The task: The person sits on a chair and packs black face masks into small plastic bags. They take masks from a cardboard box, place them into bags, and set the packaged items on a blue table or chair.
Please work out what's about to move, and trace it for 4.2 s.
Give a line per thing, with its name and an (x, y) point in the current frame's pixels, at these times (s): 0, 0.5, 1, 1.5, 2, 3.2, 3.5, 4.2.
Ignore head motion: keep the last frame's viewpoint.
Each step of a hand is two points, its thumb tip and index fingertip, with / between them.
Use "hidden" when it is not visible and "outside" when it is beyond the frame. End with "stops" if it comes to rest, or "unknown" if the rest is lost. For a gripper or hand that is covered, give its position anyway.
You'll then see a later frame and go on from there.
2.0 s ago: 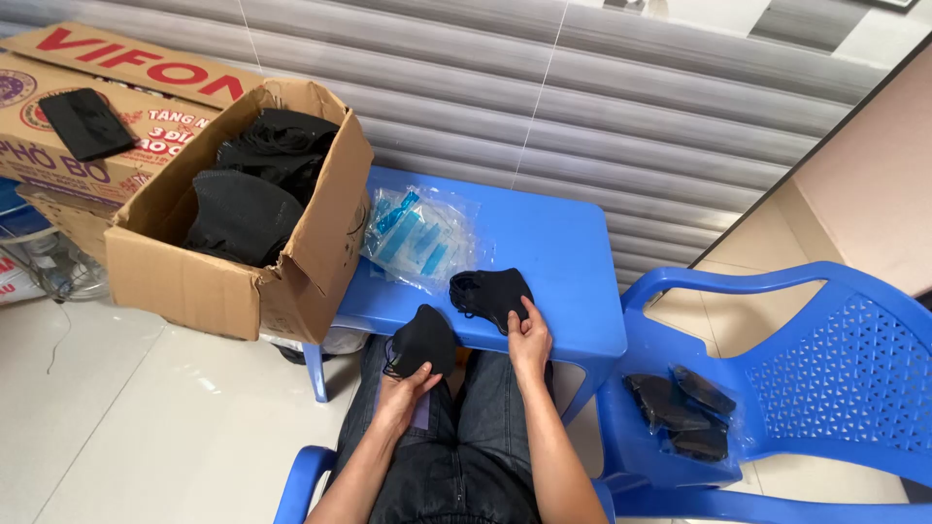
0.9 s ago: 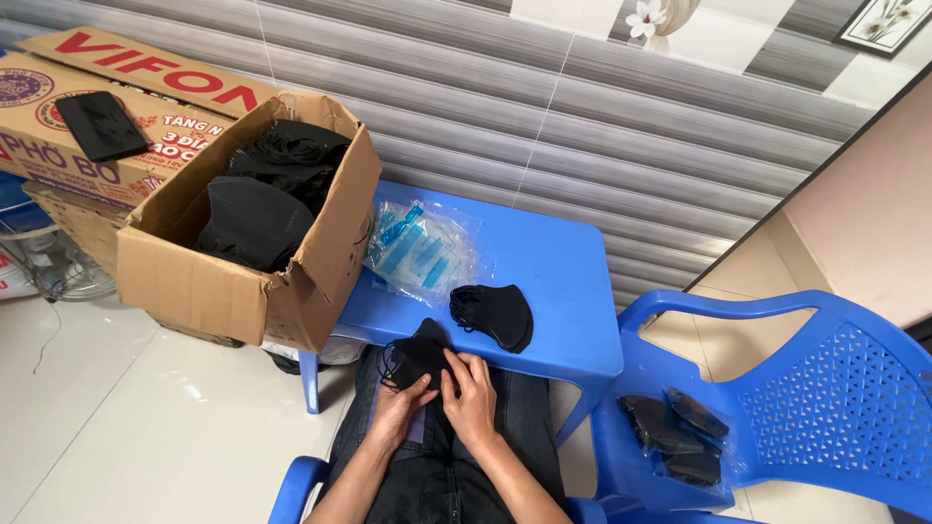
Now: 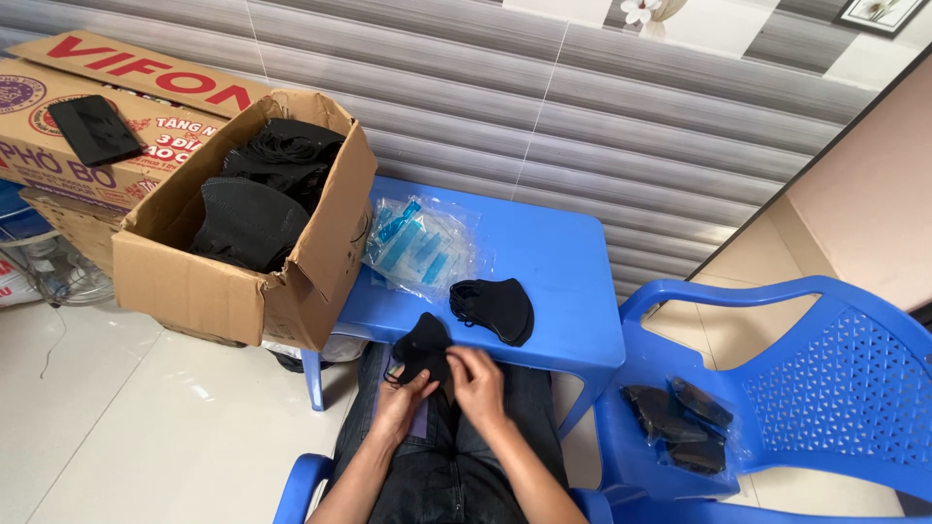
black face mask: (427, 354) (493, 299) (493, 303) (499, 304) (499, 304) (499, 304) (499, 304) hidden
black face mask: (425, 341) (422, 348) (420, 349) (424, 349) (425, 350) (424, 351) (417, 365) (499, 304)
right hand: (451, 357)/(447, 350) (508, 310)/(527, 294) (518, 315)/(531, 299) (497, 331)/(506, 304) (496, 331)/(506, 304) (443, 369)/(447, 349) (444, 368)/(438, 359) (519, 313)/(530, 299)

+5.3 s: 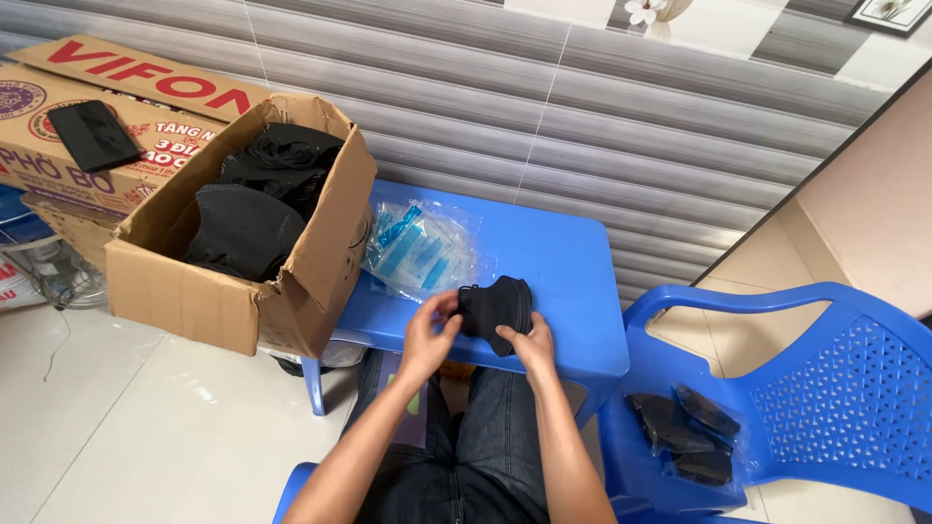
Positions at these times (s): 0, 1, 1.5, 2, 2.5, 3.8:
stack of black face masks: (497, 310) (502, 314) (502, 314) (503, 312) (473, 329) (523, 329)
clear plastic bag with blue strip: hidden hidden hidden hidden (437, 265) (443, 292)
left hand: (461, 317)/(457, 293) (492, 326)/(507, 283) (485, 327)/(501, 279) (489, 327)/(473, 270) (467, 318)/(449, 300) (465, 339)/(458, 326)
right hand: (501, 330)/(527, 316) (504, 329)/(518, 305) (507, 331)/(520, 308) (510, 330)/(523, 312) (480, 341)/(483, 327) (527, 335)/(539, 336)

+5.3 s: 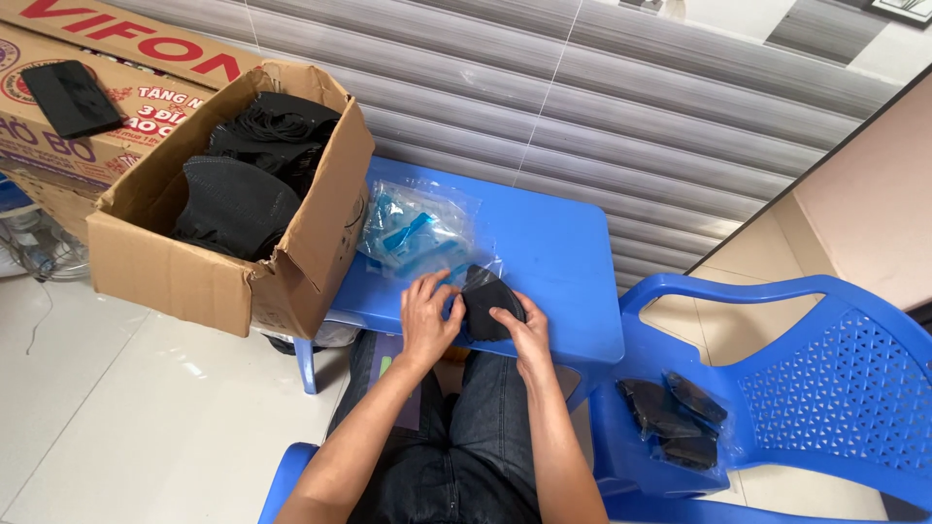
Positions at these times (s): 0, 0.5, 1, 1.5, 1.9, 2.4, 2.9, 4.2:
stack of black face masks: (491, 304) (497, 301) (494, 311) (481, 334) (483, 317) (474, 315) (478, 315) (433, 301)
clear plastic bag with blue strip: (454, 272) (465, 274) (490, 273) (464, 284) (463, 288) (449, 293) (455, 296) (446, 303)
left hand: (458, 297)/(458, 294) (480, 314)/(485, 282) (447, 300)/(437, 280) (459, 306)/(465, 298) (483, 328)/(474, 319) (474, 325)/(467, 320) (464, 318)/(463, 308) (434, 308)/(454, 313)
right hand: (489, 308)/(504, 288) (487, 307)/(502, 285) (503, 306)/(512, 297) (492, 324)/(501, 311) (502, 311)/(514, 305) (490, 324)/(504, 307) (497, 327)/(516, 306) (442, 343)/(475, 317)

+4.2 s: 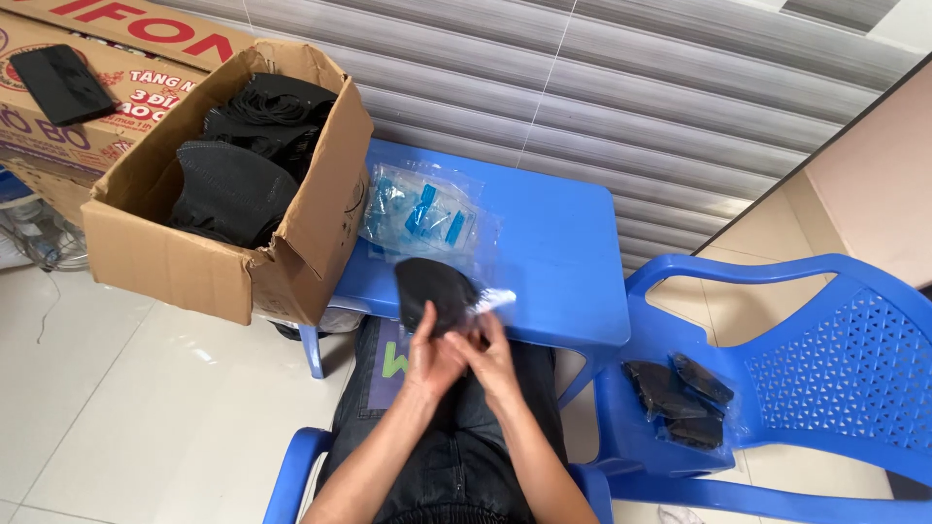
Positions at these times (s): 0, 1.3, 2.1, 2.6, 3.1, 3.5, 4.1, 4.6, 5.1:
stack of black face masks: (435, 294) (653, 307) (665, 377) (671, 365) stops
clear plastic bag with blue strip: (449, 295) (655, 309) (665, 377) (671, 365) stops
thick bundle of black face masks: (233, 189) (233, 189) (233, 189) (233, 189) (245, 187) (245, 185) (212, 115) (509, 290) (511, 289)
left hand: (436, 300)/(457, 305) (447, 357)/(452, 337) (433, 352)/(441, 336) (442, 415)/(465, 376) (239, 186)/(195, 126) (243, 185)/(187, 137) (201, 129)/(156, 82) (502, 293)/(508, 269) (511, 303)/(517, 255)
right hand: (445, 336)/(479, 308) (653, 315)/(666, 313) (692, 377)/(726, 404) (559, 314)/(574, 287) (557, 316)/(558, 296) (557, 315)/(555, 296) (557, 312)/(562, 291) (502, 300)/(528, 260) (512, 303)/(528, 274)

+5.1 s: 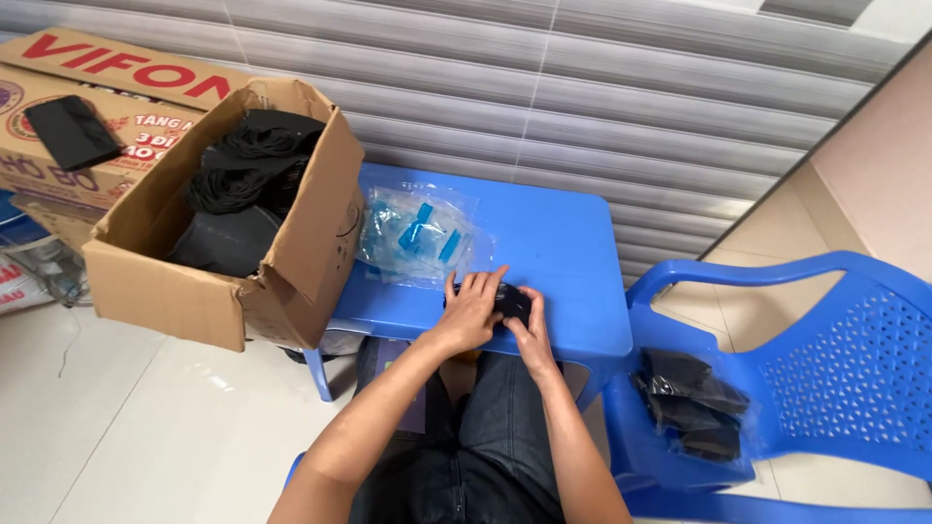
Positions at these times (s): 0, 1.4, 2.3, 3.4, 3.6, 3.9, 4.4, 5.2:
thick bundle of black face masks: (504, 303) (440, 331) (432, 333) (419, 341) stops
black face mask: hidden hidden (439, 331) (509, 304) stops
left hand: (501, 317)/(505, 269) (454, 344)/(444, 341) (453, 340)/(445, 334) (429, 357)/(422, 341) (428, 353)/(424, 341) (430, 353)/(429, 346) stops
right hand: (505, 316)/(520, 287) (462, 345)/(482, 310) (472, 337)/(470, 327) (504, 329)/(515, 310) (503, 329)/(515, 310) (501, 329)/(514, 305) (450, 354)/(453, 323) (446, 355)/(444, 348)

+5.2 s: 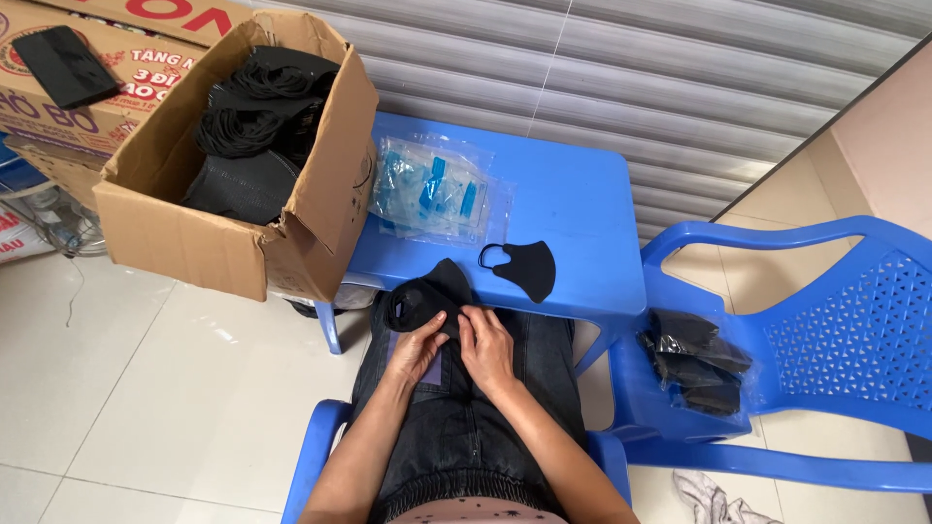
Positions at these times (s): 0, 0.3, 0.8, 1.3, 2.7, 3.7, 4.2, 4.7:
black face mask: (441, 304) (477, 295) (528, 265) (527, 266) (528, 269) (528, 269) hidden hidden
black face mask: hidden hidden hidden hidden hidden (443, 304) (525, 263) (527, 267)
right hand: (461, 318)/(459, 310) (497, 293)/(499, 289) (541, 281)/(554, 275) (538, 289)/(556, 267) (463, 309)/(464, 282) (466, 319)/(464, 312) (542, 281)/(546, 280) (544, 286)/(555, 275)

